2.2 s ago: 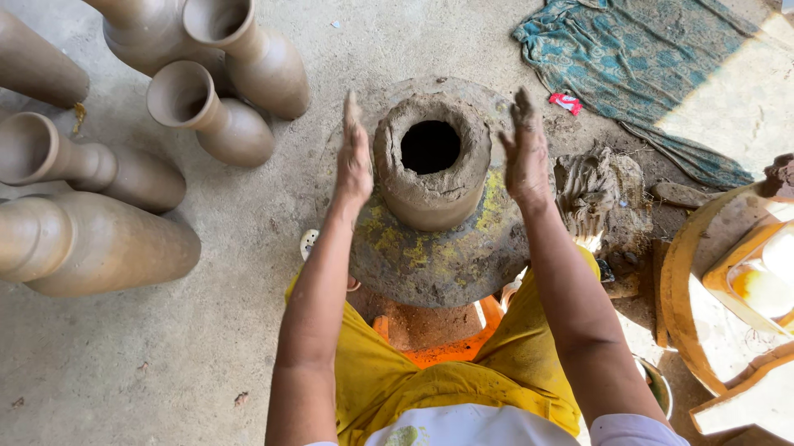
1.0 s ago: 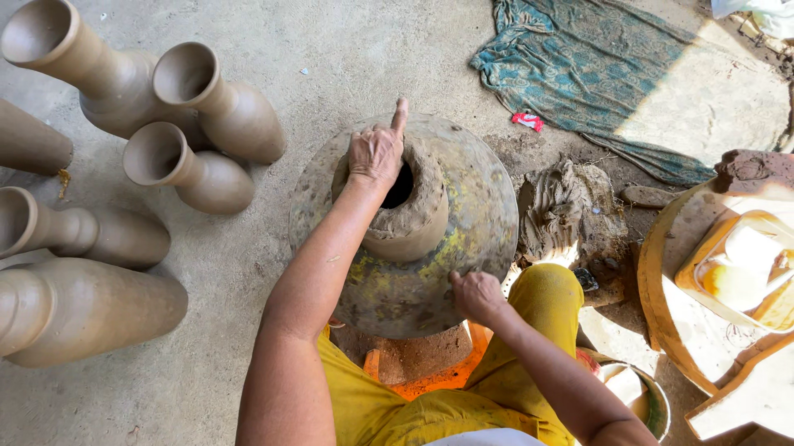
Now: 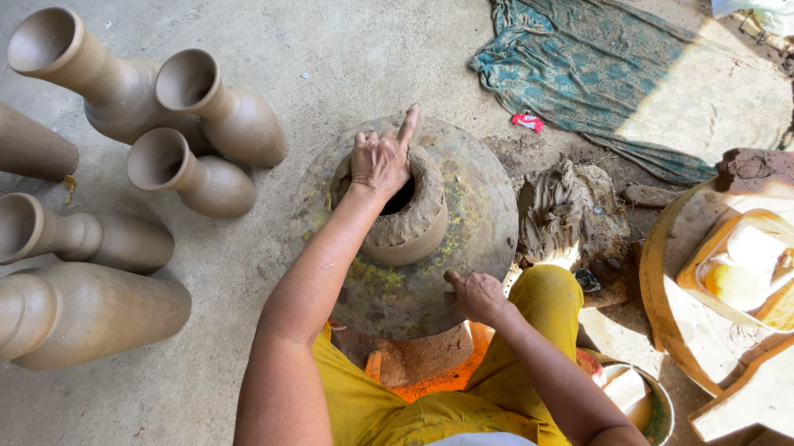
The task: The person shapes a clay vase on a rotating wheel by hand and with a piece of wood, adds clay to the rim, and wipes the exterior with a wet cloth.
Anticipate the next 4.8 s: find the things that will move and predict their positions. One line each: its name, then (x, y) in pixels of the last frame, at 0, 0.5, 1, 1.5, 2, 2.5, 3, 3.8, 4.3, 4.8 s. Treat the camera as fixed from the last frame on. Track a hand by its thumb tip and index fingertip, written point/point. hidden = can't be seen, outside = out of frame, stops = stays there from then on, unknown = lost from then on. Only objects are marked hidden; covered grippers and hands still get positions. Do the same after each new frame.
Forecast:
left hand: (394, 157)/(412, 104) (398, 161)/(418, 109) (396, 162)/(418, 110) (393, 167)/(415, 112) (391, 154)/(422, 109) (396, 147)/(430, 115) (398, 149)/(428, 113) (396, 144)/(430, 110) (394, 147)/(422, 108) (395, 155)/(415, 100)
right hand: (447, 292)/(448, 275) (433, 309)/(429, 287) (438, 297)/(444, 277) (410, 323)/(406, 300) (449, 286)/(449, 264) (422, 316)/(417, 293) (456, 293)/(455, 275) (463, 277)/(456, 253) (434, 319)/(422, 301) (456, 290)/(460, 267)

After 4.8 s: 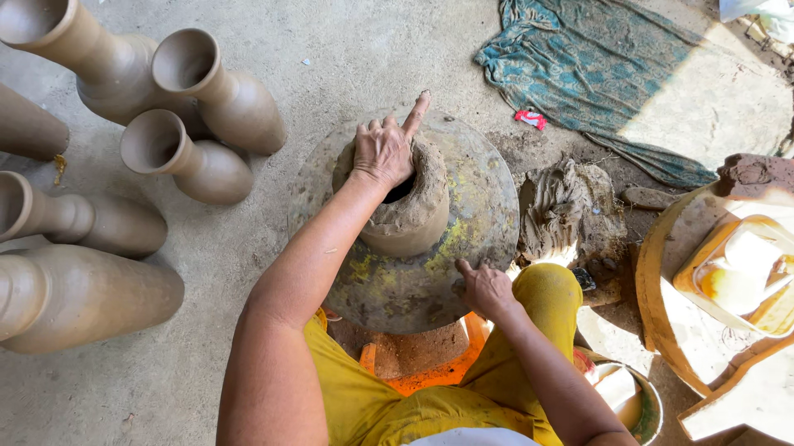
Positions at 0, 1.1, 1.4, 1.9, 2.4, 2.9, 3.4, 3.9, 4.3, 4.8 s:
left hand: (400, 150)/(423, 95) (410, 143)/(441, 95) (397, 154)/(416, 94) (404, 142)/(424, 83) (407, 140)/(438, 103) (395, 146)/(422, 102) (382, 151)/(393, 96) (393, 165)/(365, 112) (291, 211)/(255, 210) (302, 248)/(296, 258)
right hand: (456, 288)/(460, 265) (449, 285)/(457, 254) (431, 306)/(439, 287) (437, 289)/(437, 253) (431, 314)/(436, 290) (411, 339)/(411, 314) (417, 335)/(415, 308) (466, 265)/(453, 243) (443, 159)/(442, 148) (440, 163)/(442, 154)

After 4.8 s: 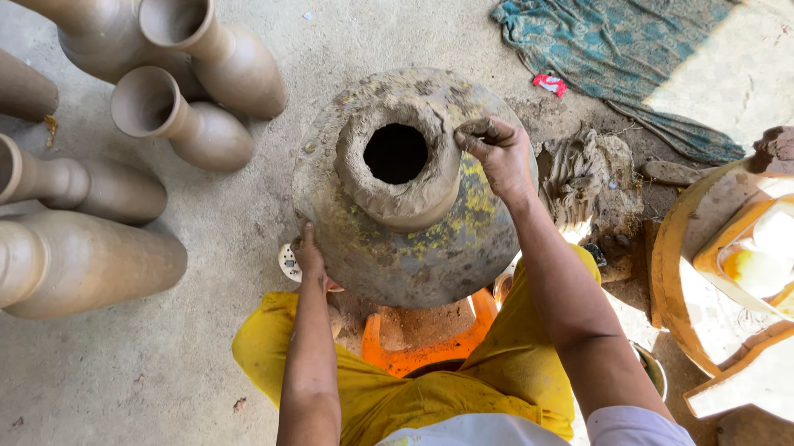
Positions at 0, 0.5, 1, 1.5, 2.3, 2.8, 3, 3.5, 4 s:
left hand: (308, 224)/(302, 233) (432, 304)/(435, 305) (450, 323)/(447, 317) (447, 325)/(438, 330) (431, 302)/(438, 308) (457, 324)/(450, 316) (458, 325)/(451, 317) (459, 326)/(451, 316) (444, 320)/(442, 308)
right hand: (458, 140)/(460, 130) (461, 143)/(465, 132) (466, 140)/(468, 131) (461, 143)/(463, 134) (455, 146)/(458, 136) (459, 144)/(462, 132) (460, 145)/(463, 134) (465, 154)/(467, 143) (534, 190)/(534, 185)

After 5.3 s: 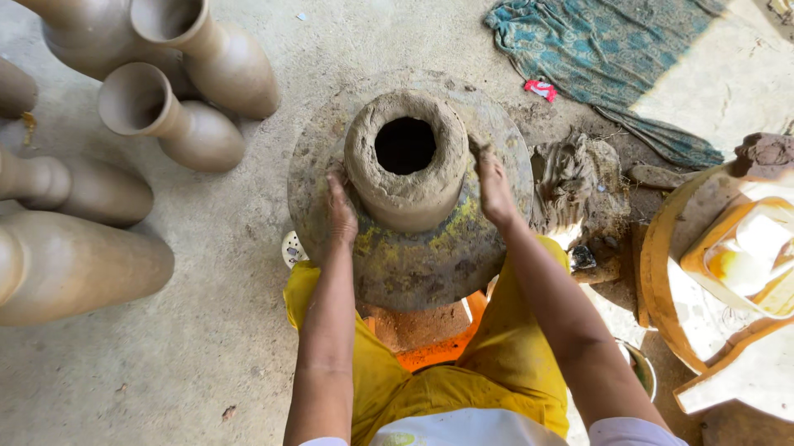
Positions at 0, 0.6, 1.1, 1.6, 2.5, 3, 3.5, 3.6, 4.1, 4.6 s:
round pottery wheel: (412, 206) (412, 206) (412, 206) (366, 208) (353, 159) (378, 161) (401, 212) (406, 207) (398, 190) (404, 187)
rough hollow clay cylinder vase: (407, 159) (410, 154) (417, 146) (400, 162) (400, 162) (400, 162) (400, 162) (400, 162) (367, 152) (377, 151)
left hand: (326, 179)/(338, 163) (343, 179)/(361, 169) (349, 177)/(355, 172) (279, 217)/(258, 209) (358, 283)/(321, 237) (378, 273)/(342, 225) (303, 211)/(263, 202) (306, 207)/(272, 199) (393, 287)/(394, 282) (446, 335)/(442, 316)
right hand: (492, 153)/(473, 144) (480, 160)/(461, 160) (494, 150)/(469, 149) (552, 159)/(564, 138) (549, 329)/(546, 326) (554, 372)/(557, 373) (655, 325)/(649, 297) (606, 281)/(598, 242) (357, 121)/(338, 61) (395, 103)/(391, 46)

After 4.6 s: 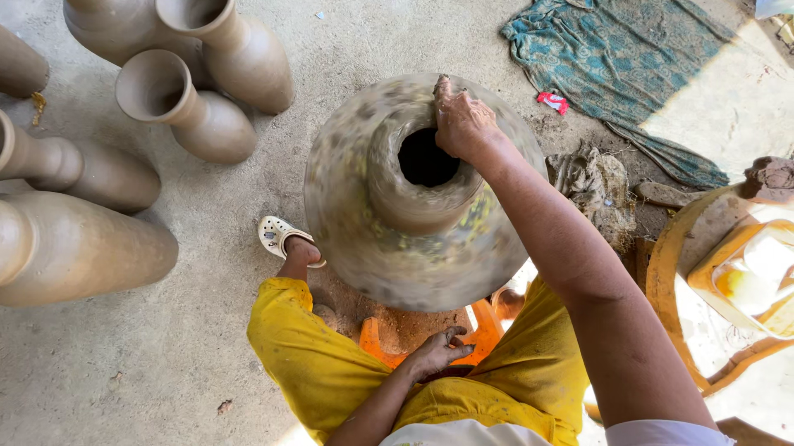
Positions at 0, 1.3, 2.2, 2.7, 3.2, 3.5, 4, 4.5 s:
left hand: (472, 349)/(464, 330) (485, 344)/(478, 331) (399, 284)/(390, 285) (479, 340)/(471, 329) (474, 346)/(469, 343) (390, 265)/(393, 256) (383, 283)/(366, 282) (382, 289)/(377, 288)

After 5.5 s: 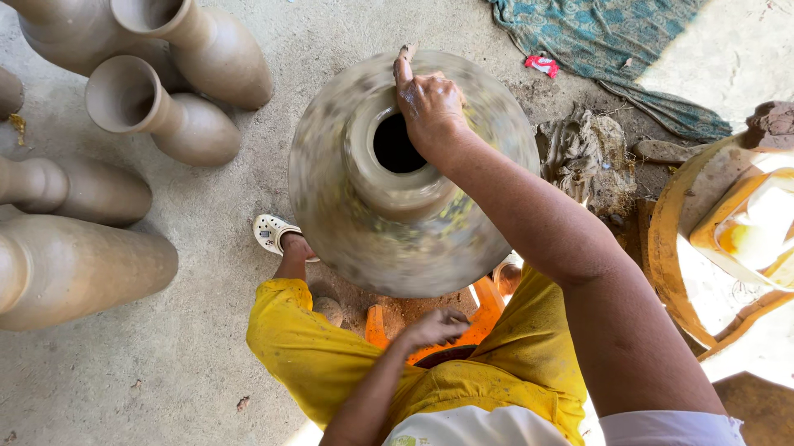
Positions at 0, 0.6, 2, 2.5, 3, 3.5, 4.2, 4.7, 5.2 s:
rough hollow clay cylinder vase: (401, 152) (402, 148) (429, 160) stops
small wet red cloth: hidden hidden (574, 303) (574, 303) (574, 303) (574, 303) (574, 303) (574, 303) (562, 290)
left hand: (465, 322)/(465, 316) (389, 281)/(382, 278) (417, 315)/(412, 301) (419, 312)/(412, 295) (422, 309)/(414, 291) (426, 310)/(420, 292) (419, 310)/(411, 292) (417, 306)/(408, 286) (415, 306)/(407, 286)
right hand: (425, 110)/(412, 43) (426, 107)/(419, 42) (590, 313)/(590, 304) (563, 325)/(569, 321) (530, 367)/(550, 347) (578, 363)/(572, 350) (565, 327)/(572, 324) (531, 366)/(555, 349) (542, 275)/(544, 256)

